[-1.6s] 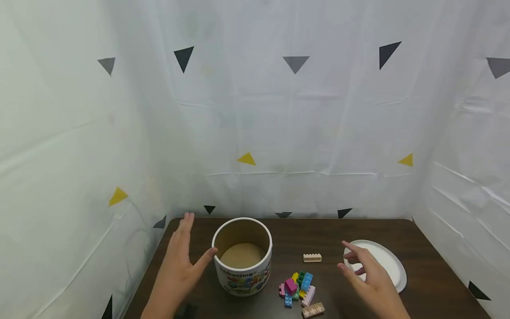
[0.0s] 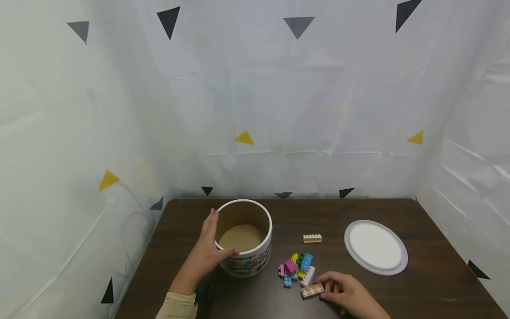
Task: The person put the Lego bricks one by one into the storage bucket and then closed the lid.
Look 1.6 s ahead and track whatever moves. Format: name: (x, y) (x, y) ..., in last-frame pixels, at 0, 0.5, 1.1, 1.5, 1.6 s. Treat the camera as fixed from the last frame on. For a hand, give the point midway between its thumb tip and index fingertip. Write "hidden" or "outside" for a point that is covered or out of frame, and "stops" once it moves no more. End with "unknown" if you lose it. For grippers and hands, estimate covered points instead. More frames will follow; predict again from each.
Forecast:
long beige Lego brick: (312, 290) (313, 287) (312, 264) (296, 241) (289, 234)
right hand: (317, 281) (317, 280) (317, 261) (300, 241) (294, 235)

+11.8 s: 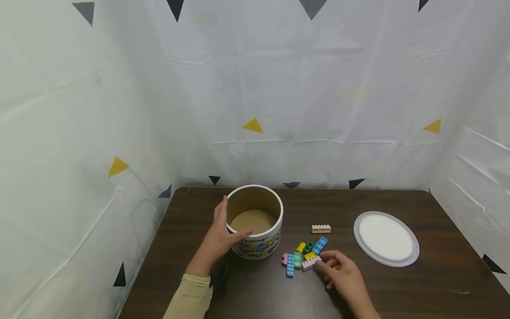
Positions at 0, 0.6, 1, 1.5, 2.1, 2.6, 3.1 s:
long pale pink Lego brick: (311, 262) (311, 265) (311, 270) (318, 262) (314, 255) (294, 244) (257, 198)
right hand: (317, 254) (315, 257) (317, 258) (322, 254) (319, 249) (302, 236) (266, 195)

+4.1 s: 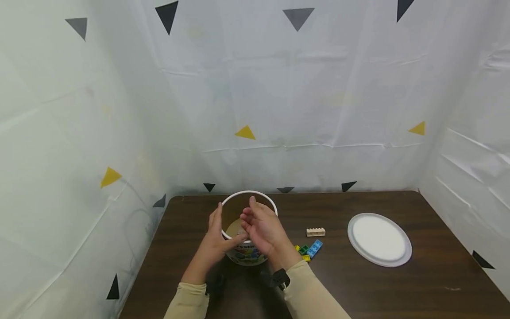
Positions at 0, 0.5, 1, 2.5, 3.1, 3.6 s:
right hand: (252, 199) (250, 208) (262, 222) (313, 244) (315, 246) (322, 240)

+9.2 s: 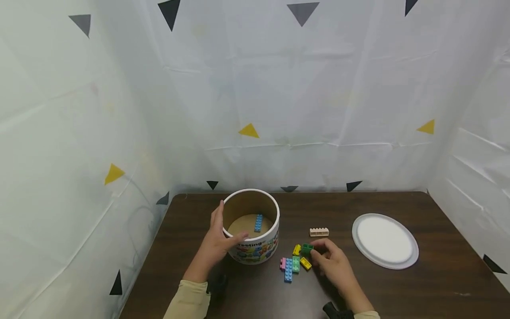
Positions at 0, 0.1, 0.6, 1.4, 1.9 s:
small dark green Lego brick: (306, 249) (308, 248) (310, 249) (312, 247) (315, 243)

